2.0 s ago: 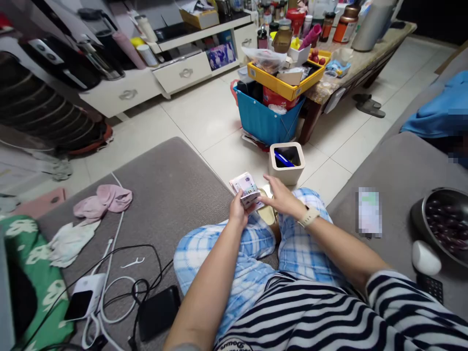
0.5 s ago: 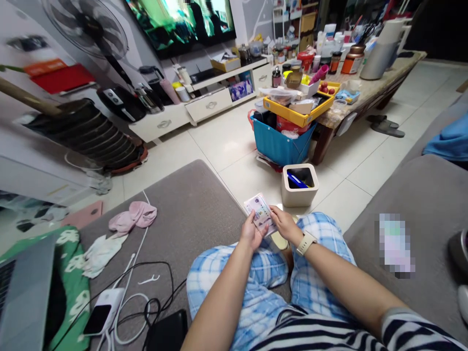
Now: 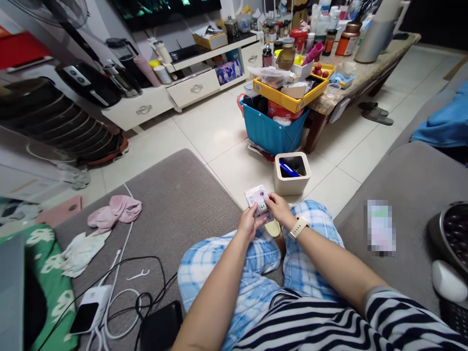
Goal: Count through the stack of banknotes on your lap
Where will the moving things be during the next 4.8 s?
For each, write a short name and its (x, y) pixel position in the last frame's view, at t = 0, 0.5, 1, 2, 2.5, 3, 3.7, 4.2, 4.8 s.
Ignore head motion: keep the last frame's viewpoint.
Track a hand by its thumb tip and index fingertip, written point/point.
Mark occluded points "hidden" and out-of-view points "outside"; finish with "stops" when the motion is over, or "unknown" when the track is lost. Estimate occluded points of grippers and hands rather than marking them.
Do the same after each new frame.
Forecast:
left hand: (258, 204)/(260, 203) (253, 203)/(258, 202) (255, 203)/(254, 203) (251, 202)/(253, 201) (253, 202)/(253, 200) (247, 200)/(252, 199) (254, 202)/(254, 200) (247, 200)/(252, 198) (249, 200)/(252, 200)

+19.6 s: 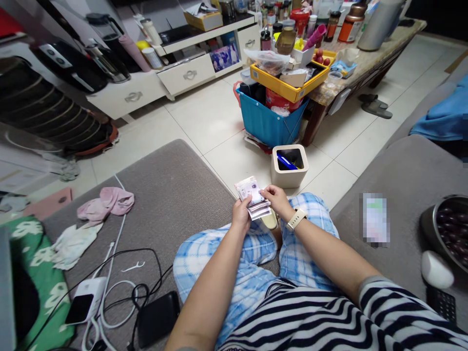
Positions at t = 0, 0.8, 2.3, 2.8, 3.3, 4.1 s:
stack of purple banknotes: (253, 197) (249, 198) (244, 193) (246, 194) (245, 194) (249, 196)
left hand: (252, 195)/(251, 193) (242, 194)/(247, 194) (239, 196)/(244, 194) (239, 196)/(245, 194) (239, 195)/(246, 193) (243, 191)/(247, 192)

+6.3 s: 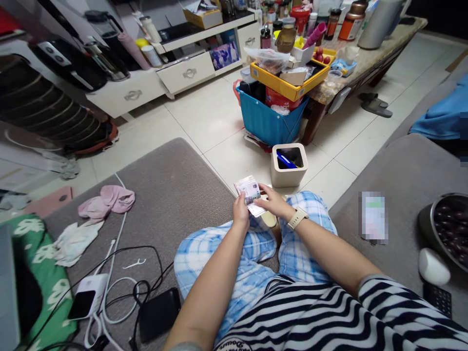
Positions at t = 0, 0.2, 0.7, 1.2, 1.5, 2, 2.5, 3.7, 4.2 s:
right hand: (256, 199)/(256, 186) (259, 194)/(262, 188) (260, 193)/(263, 193) stops

